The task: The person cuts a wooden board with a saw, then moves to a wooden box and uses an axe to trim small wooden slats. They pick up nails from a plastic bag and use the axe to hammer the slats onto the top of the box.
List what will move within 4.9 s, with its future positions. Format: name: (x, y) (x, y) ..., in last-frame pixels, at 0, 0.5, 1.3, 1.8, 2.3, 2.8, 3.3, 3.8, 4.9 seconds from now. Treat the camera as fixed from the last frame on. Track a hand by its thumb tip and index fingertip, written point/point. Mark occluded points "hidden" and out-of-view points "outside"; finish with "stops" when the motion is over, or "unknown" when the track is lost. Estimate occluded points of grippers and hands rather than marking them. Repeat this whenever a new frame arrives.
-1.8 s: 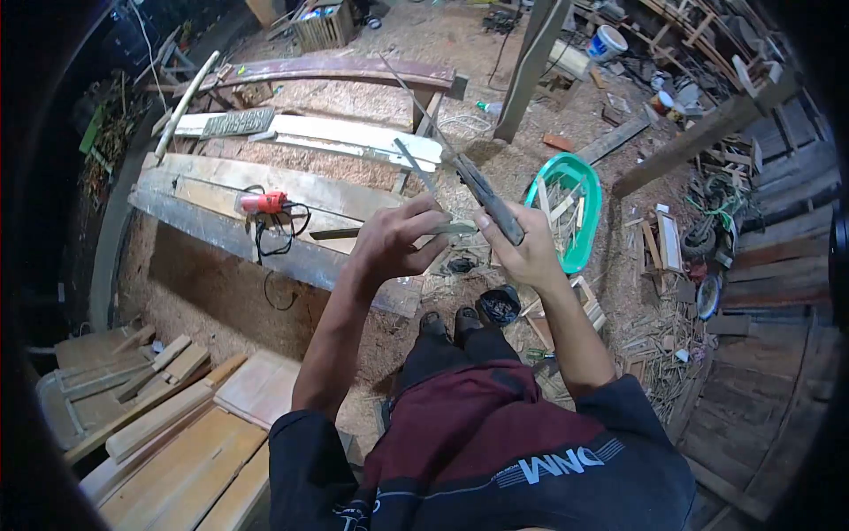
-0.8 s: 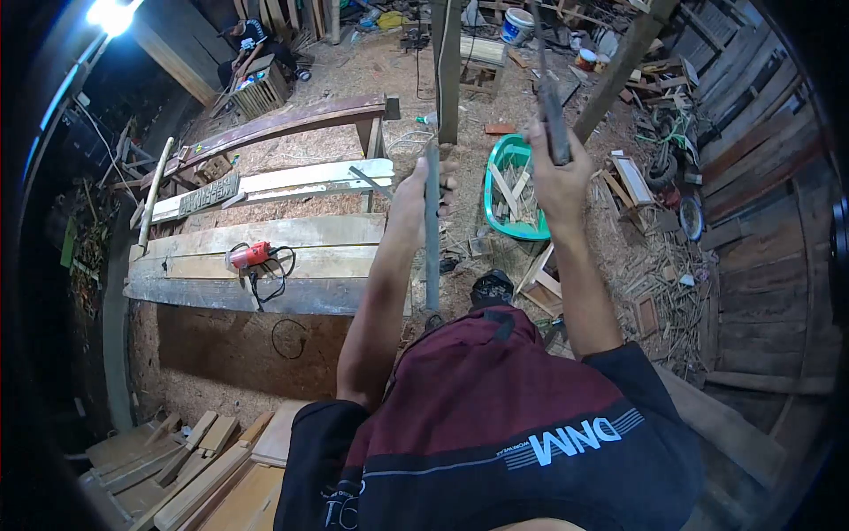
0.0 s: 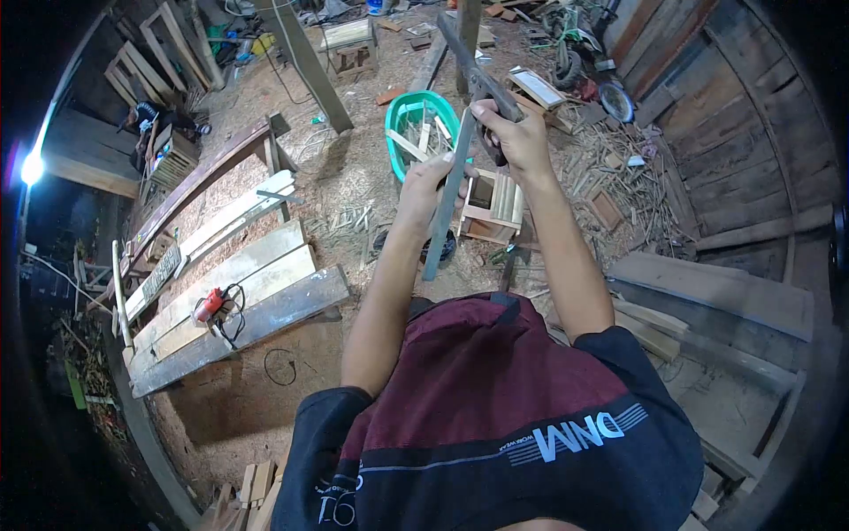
hand saw: (478, 80) (541, 120) (522, 276) (529, 258) (524, 263) stops
gray bamboo slat: (450, 194) (504, 197) (498, 256) (503, 216) (459, 213) (428, 233) (428, 237) (428, 231) (430, 226)
left hand: (447, 153)/(471, 154) (507, 174)/(520, 181) (488, 266)/(489, 265) (496, 224)/(500, 222) (457, 220)/(458, 223) (430, 246)/(427, 245) (428, 250)/(427, 247) (429, 245)/(429, 243) (435, 240)/(435, 239)
right hand: (477, 108)/(476, 110) (531, 144)/(534, 148) (506, 282)/(508, 287) (509, 264)/(515, 265) (458, 241)/(458, 242) (438, 247)/(437, 245) (439, 250)/(436, 244) (442, 245)/(441, 242) (439, 238)/(438, 239)

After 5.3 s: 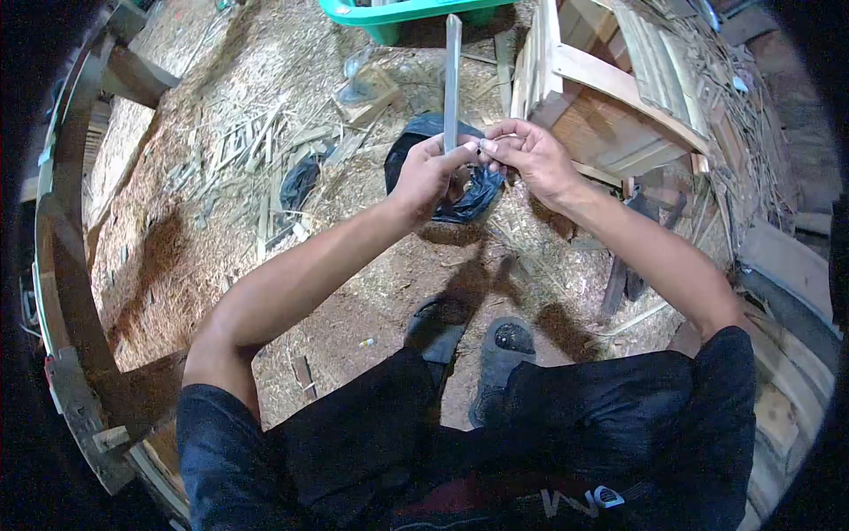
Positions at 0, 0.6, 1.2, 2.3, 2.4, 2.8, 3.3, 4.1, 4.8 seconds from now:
gray bamboo slat: (451, 100) (521, 130) (644, 221) (649, 19) (670, 39) (705, 81) (687, 83) (616, 39) (625, 39)
axe with wooden handle: (626, 255) (626, 255) (622, 263) (674, 281) (693, 266) (732, 178) (713, 172) (707, 78) (685, 101)
small nail: (479, 146) (519, 185) hidden hidden hidden hidden (699, 128) hidden hidden
left hand: (472, 145)/(475, 145) (525, 190)/(522, 189) (615, 251)/(614, 245) (664, 49)/(657, 54) (686, 68)/(677, 71) (716, 115)/(706, 117) (701, 108)/(693, 117) (614, 42)/(605, 45) (627, 44)/(623, 48)
right hand: (490, 144)/(483, 135) (552, 184)/(547, 200) (613, 245)/(631, 237) (665, 271)/(667, 263) (690, 249)/(689, 246) (736, 139)/(727, 137) (714, 132)/(707, 140) (701, 42)/(699, 53) (682, 68)/(679, 73)

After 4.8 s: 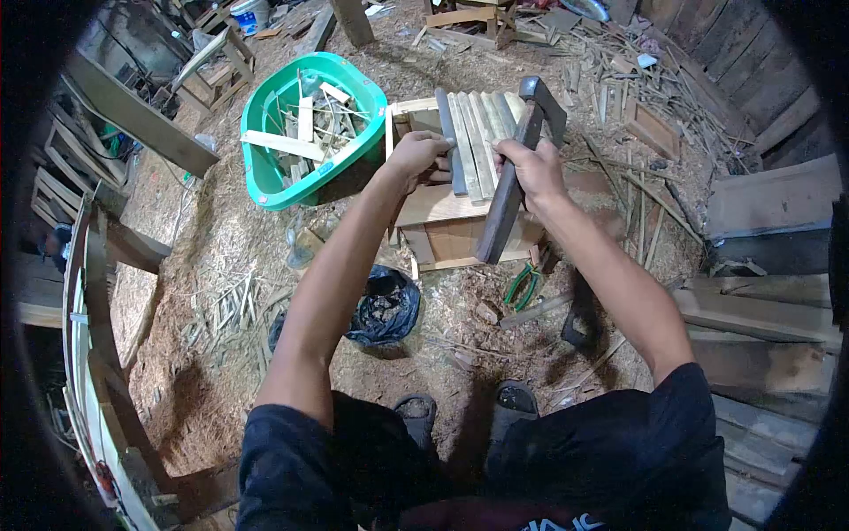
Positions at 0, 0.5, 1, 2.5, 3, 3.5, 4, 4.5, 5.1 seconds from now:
axe with wooden handle: (515, 167) (514, 170) (514, 169) (517, 180) (524, 191) stops
left hand: (453, 144)/(455, 147) (454, 150)/(457, 153) (454, 154)/(456, 157) (444, 172)/(444, 168) (441, 152)/(434, 149) (449, 152)/(443, 147) (453, 177)/(451, 170) (454, 189)/(460, 177) (455, 195)/(461, 180)
right hand: (497, 139)/(499, 145) (497, 142)/(499, 148) (495, 141)/(498, 145) (494, 156)/(496, 159) (499, 173)/(504, 157) (499, 171)/(504, 166) (500, 175)/(505, 171) (500, 174)/(507, 158) (501, 175)/(506, 161)

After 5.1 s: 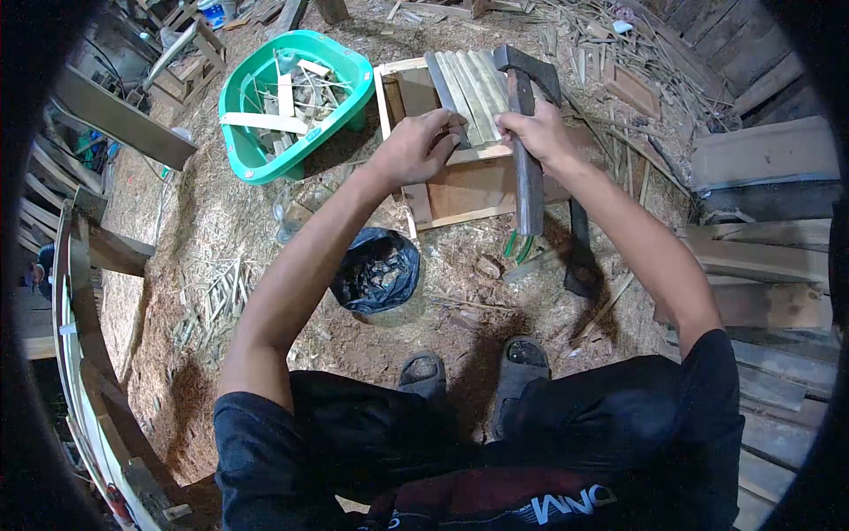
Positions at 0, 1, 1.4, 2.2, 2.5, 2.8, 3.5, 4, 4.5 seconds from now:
axe with wooden handle: (525, 137) (526, 136) (527, 137) (526, 136) (525, 136) (535, 141) (532, 128) (534, 121) (537, 128)
right hand: (500, 119)/(503, 107) (498, 117)/(503, 114) (500, 117)/(504, 119) (496, 116)/(501, 121) (490, 115)/(496, 120) (497, 112)/(507, 122) (526, 147)/(527, 113) (524, 140)/(528, 108) (518, 140)/(528, 117)

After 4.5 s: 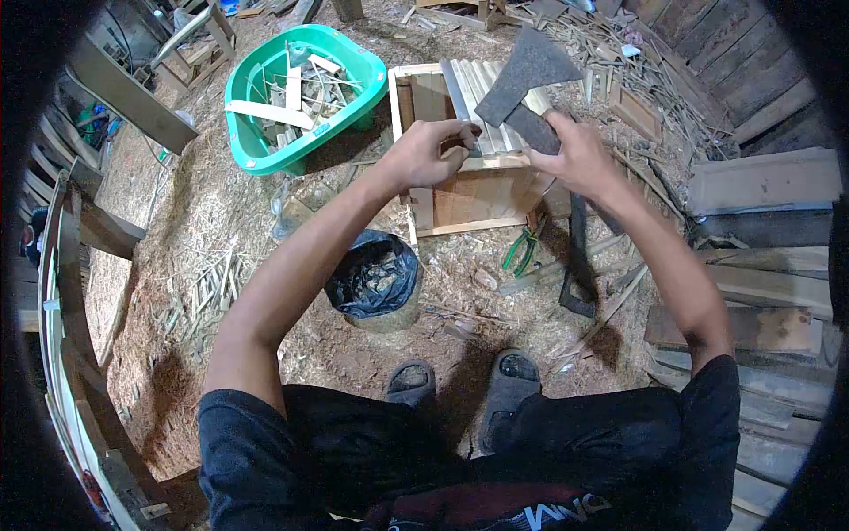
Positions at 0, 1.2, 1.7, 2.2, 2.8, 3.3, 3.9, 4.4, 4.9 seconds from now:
left hand: (462, 153)/(468, 144) (473, 153)/(471, 151) (470, 153)/(471, 148) (469, 154)/(468, 151) (465, 144)/(470, 143) (456, 111)/(452, 113) (468, 120)/(466, 123) (460, 123)/(459, 131) (460, 124)/(459, 131)
right hand: (532, 153)/(543, 132) (529, 155)/(538, 129) (535, 155)/(538, 123) (536, 160)/(540, 129) (528, 149)/(538, 127) (516, 149)/(521, 135) (517, 150)/(523, 138) (522, 154)/(529, 125) (524, 150)/(535, 128)

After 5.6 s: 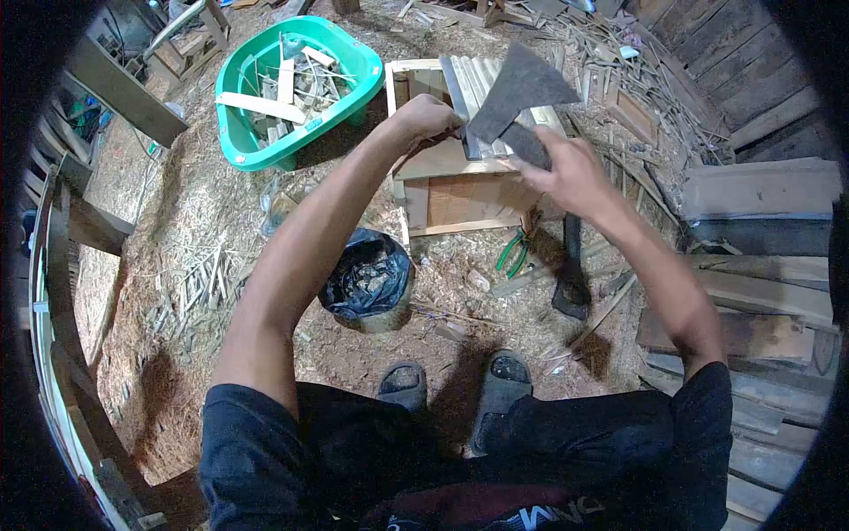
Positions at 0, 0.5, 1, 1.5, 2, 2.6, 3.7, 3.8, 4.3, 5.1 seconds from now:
axe with wooden handle: (541, 157) (545, 160) (529, 156) (537, 163) (523, 220) (535, 209) (522, 206) (525, 203) (529, 204) (537, 171)
left hand: (463, 122)/(457, 129) (465, 122)/(455, 131) (458, 123)/(461, 114) (454, 191)/(464, 118) (448, 184)/(463, 120) (461, 188)/(456, 106) (464, 177)/(460, 108) stops
right hand: (522, 165)/(533, 137) (517, 158)/(535, 145) (489, 124)/(494, 131) (505, 154)/(513, 145) (491, 184)/(497, 182) (502, 176)/(510, 175) (489, 174)/(500, 168) (491, 173)/(502, 165) (499, 165)/(508, 162) (508, 164)/(526, 147)

